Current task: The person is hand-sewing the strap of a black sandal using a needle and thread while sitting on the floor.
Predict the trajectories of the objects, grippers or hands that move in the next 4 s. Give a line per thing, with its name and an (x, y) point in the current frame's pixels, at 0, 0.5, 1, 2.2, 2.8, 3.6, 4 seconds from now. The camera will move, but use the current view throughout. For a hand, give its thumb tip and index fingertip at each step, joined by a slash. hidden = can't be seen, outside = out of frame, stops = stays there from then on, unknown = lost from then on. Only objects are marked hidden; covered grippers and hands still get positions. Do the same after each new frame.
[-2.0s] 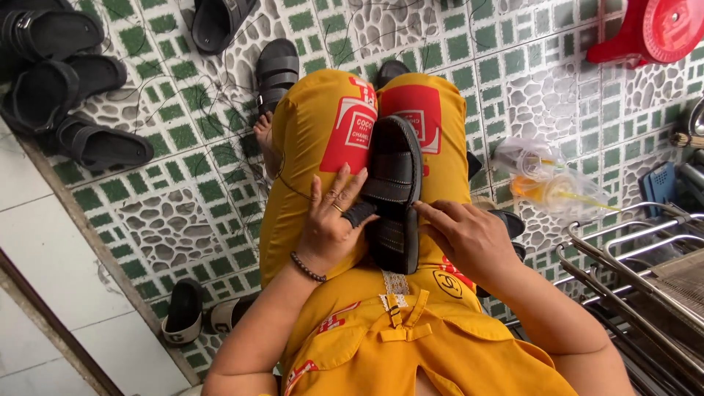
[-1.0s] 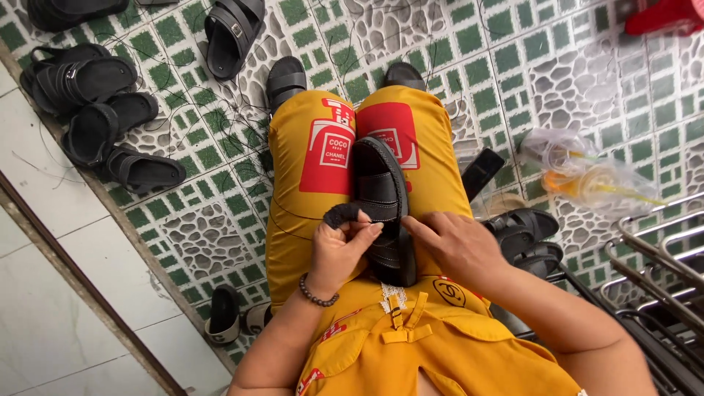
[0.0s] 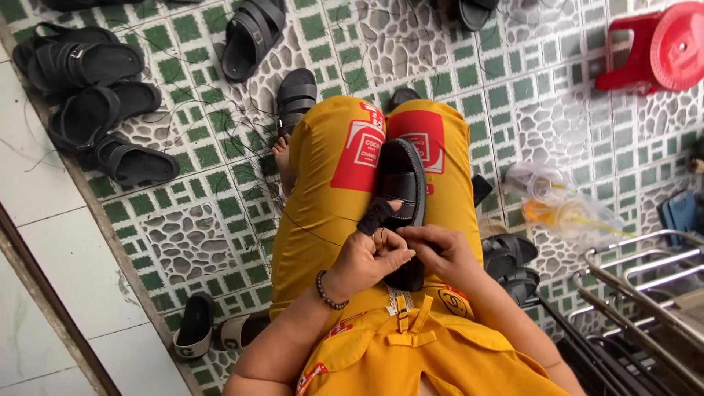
sewing awl with dark handle: (430, 246) (428, 243) hidden (490, 227) (442, 239) (422, 228) (418, 221)
thin black thread: (313, 232) (314, 234) (324, 204) hidden hidden hidden hidden
left hand: (419, 248)/(416, 251) (394, 237)/(404, 245) (261, 190)/(233, 160) (332, 217)/(344, 206) (396, 244)/(396, 158) (409, 245)/(416, 174) (381, 232)/(373, 221)
right hand: (414, 246)/(405, 231) (416, 241)/(408, 225) (658, 223)/(658, 218) (529, 216)/(496, 208) (438, 236)/(422, 215) (422, 231)/(421, 222) (421, 229)/(416, 213)

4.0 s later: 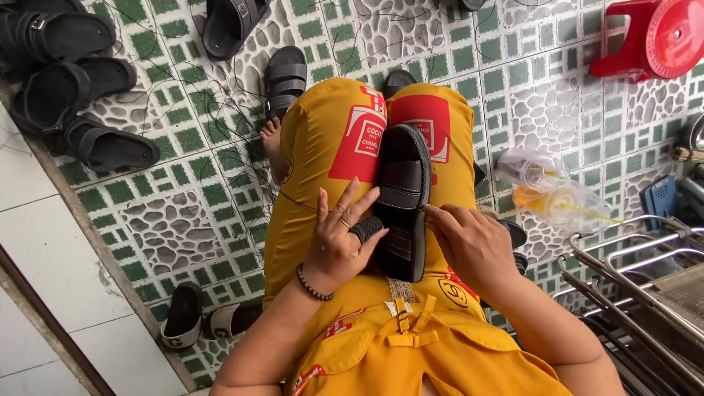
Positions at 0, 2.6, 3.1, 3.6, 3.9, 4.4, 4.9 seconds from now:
black two-strap sandal with white stitching: (403, 202) (375, 162) (384, 160) (375, 188) (377, 187) (377, 202) (395, 189)
sewing awl with dark handle: (430, 218) hidden hidden hidden hidden (413, 227) (424, 225)
right hand: (433, 227)/(427, 209) (429, 217)/(430, 183) (434, 199)/(424, 192) (687, 207)/(674, 199) (429, 206)/(432, 181) (393, 222)/(388, 228) (534, 216)/(521, 206)

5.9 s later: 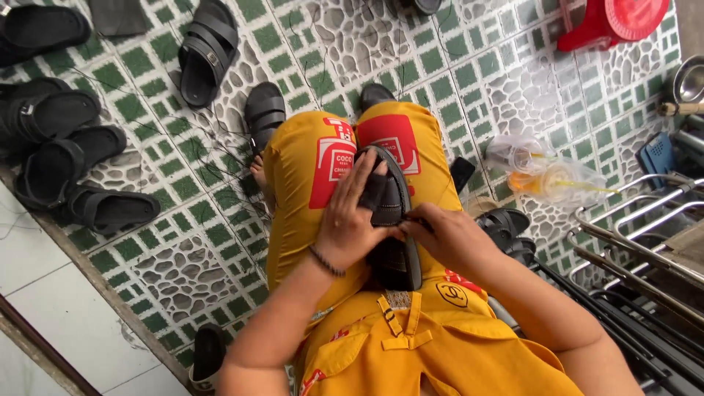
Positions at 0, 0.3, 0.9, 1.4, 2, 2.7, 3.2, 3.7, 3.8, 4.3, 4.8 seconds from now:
black two-strap sandal with white stitching: (392, 216) (388, 205) (385, 203) (381, 209) (375, 211) (380, 212) (386, 226) (369, 226) (371, 229) (391, 220) (387, 219)
sewing awl with dark handle: (421, 224) (442, 222) (418, 207) (475, 198) (460, 237) (449, 234) (440, 231) (419, 216) (458, 213) (417, 224) (408, 222)
thin black thread: (392, 224) (360, 238) (296, 235) (431, 201) hidden hidden hidden hidden (411, 219) (442, 194) (442, 194)
left hand: (405, 229)/(385, 167) (356, 242)/(346, 228) (375, 221)/(363, 215) (392, 232)/(385, 226) (371, 231)/(363, 214) (179, 255)/(149, 241) (372, 262)/(374, 258) (348, 284)/(355, 278) (295, 249)/(296, 244) (395, 237)/(385, 150) (400, 228)/(386, 154)
right hand: (410, 231)/(414, 222) (565, 147)/(615, 105) (418, 215)/(410, 209) (480, 210)/(462, 190) (439, 243)/(437, 237) (671, 184)/(675, 171) (420, 236)/(413, 234) (397, 216)/(394, 223) (438, 211)/(436, 191) (427, 233)/(409, 212) (420, 228)/(403, 212)

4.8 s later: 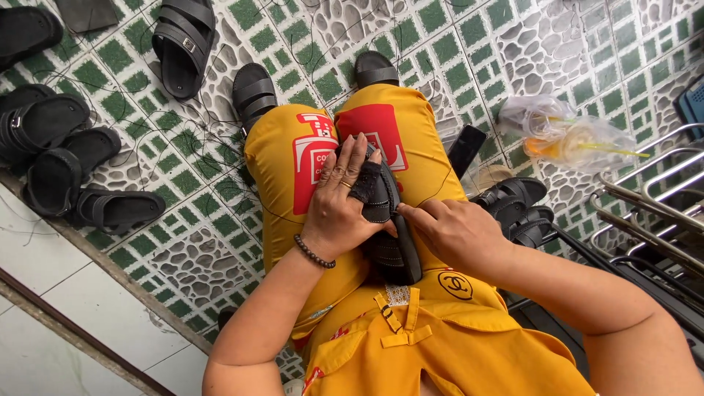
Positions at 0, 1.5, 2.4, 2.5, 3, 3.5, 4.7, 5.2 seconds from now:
black two-strap sandal with white stitching: (386, 216) (375, 219) (369, 220) (370, 220) (383, 215) (380, 225) (372, 214) (369, 189)
sewing awl with dark handle: (408, 217) hidden (456, 216) (483, 209) (450, 215) (447, 215) (435, 212) (426, 203)
thin black thread: (442, 184) hidden (411, 214) (424, 209) hidden hidden hidden hidden
left hand: (402, 222)/(379, 149) (368, 239)/(351, 211) (367, 230)/(357, 208) (365, 233)/(357, 213) (388, 266)/(393, 256) (385, 242)/(387, 225) (379, 227)/(380, 207) (376, 219)/(374, 198)
right hand: (421, 222)/(403, 207) (399, 230)/(398, 208) (470, 228)/(443, 205) (487, 214)/(472, 180) (425, 222)/(426, 195) (423, 217)/(422, 200) (412, 215)/(410, 199) (408, 208)/(400, 194)

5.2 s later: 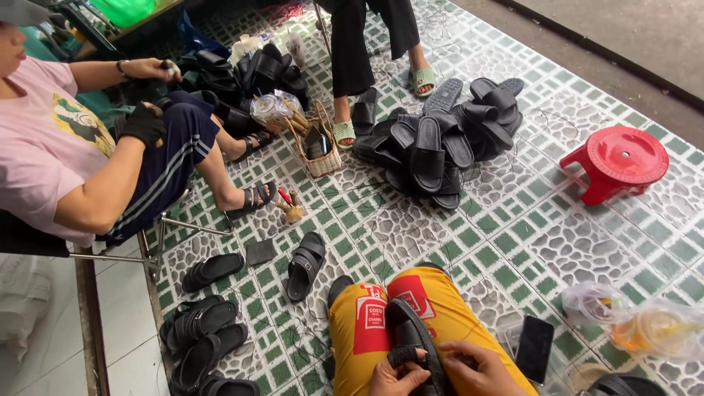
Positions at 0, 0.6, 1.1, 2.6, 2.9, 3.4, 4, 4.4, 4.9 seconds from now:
sewing awl with dark handle: (465, 361) (470, 361) (497, 357) (437, 369) (438, 361) (439, 348) (441, 347) (442, 346) hidden
thin black thread: hidden hidden hidden (361, 394) (448, 339) (450, 323) hidden hidden hidden
left hand: (425, 377)/(421, 357) (427, 370)/(424, 353) (416, 357)/(413, 343) outside (374, 384)/(377, 384) (429, 366)/(400, 296) (430, 360)/(397, 305) outside/(418, 381) (408, 366)/(398, 361)
right hand: (450, 365)/(442, 353) (451, 365)/(446, 347) (490, 357)/(488, 344) (419, 368)/(421, 378) (486, 316)/(466, 325) (449, 357)/(428, 338) (436, 358)/(446, 351) (445, 355)/(440, 337) (424, 348)/(418, 346)

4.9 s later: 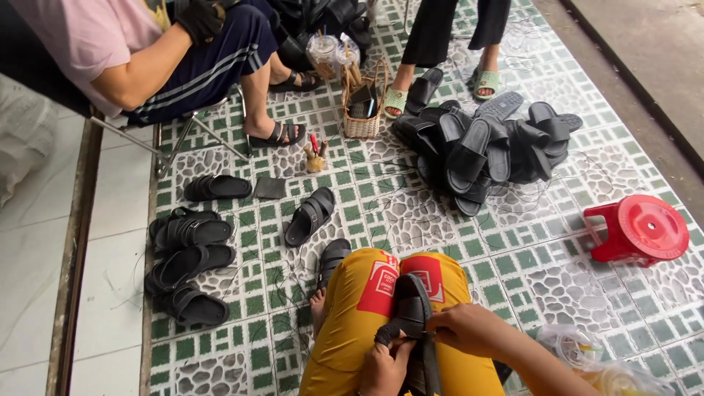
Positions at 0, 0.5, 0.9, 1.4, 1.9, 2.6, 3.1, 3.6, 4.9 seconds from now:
black two-strap sandal with white stitching: (415, 328) (416, 350) (414, 327) (416, 326) (416, 326) (416, 326) (419, 323) (423, 311) (419, 323)
sewing awl with dark handle: hidden hidden hidden (492, 363) (487, 348) (471, 346) (459, 344) hidden (459, 345)
thin black thread: hidden hidden (342, 359) (456, 341) (454, 337) (397, 343) (357, 348) (473, 331) hidden
left hand: (410, 346)/(400, 338) (405, 360)/(395, 363) (414, 351)/(405, 345) (434, 379)/(436, 381) (396, 340)/(394, 334) (386, 343)/(369, 321) (421, 387)/(425, 388) (412, 309)/(411, 280) (437, 319)/(425, 298)
right hand: (440, 338)/(434, 334) (437, 353)/(432, 345) (449, 353)/(434, 336) (469, 371)/(476, 333) (474, 352)/(482, 325) (526, 337)/(527, 324) (443, 332)/(442, 348) (470, 349)/(455, 330) (450, 349)/(443, 335)

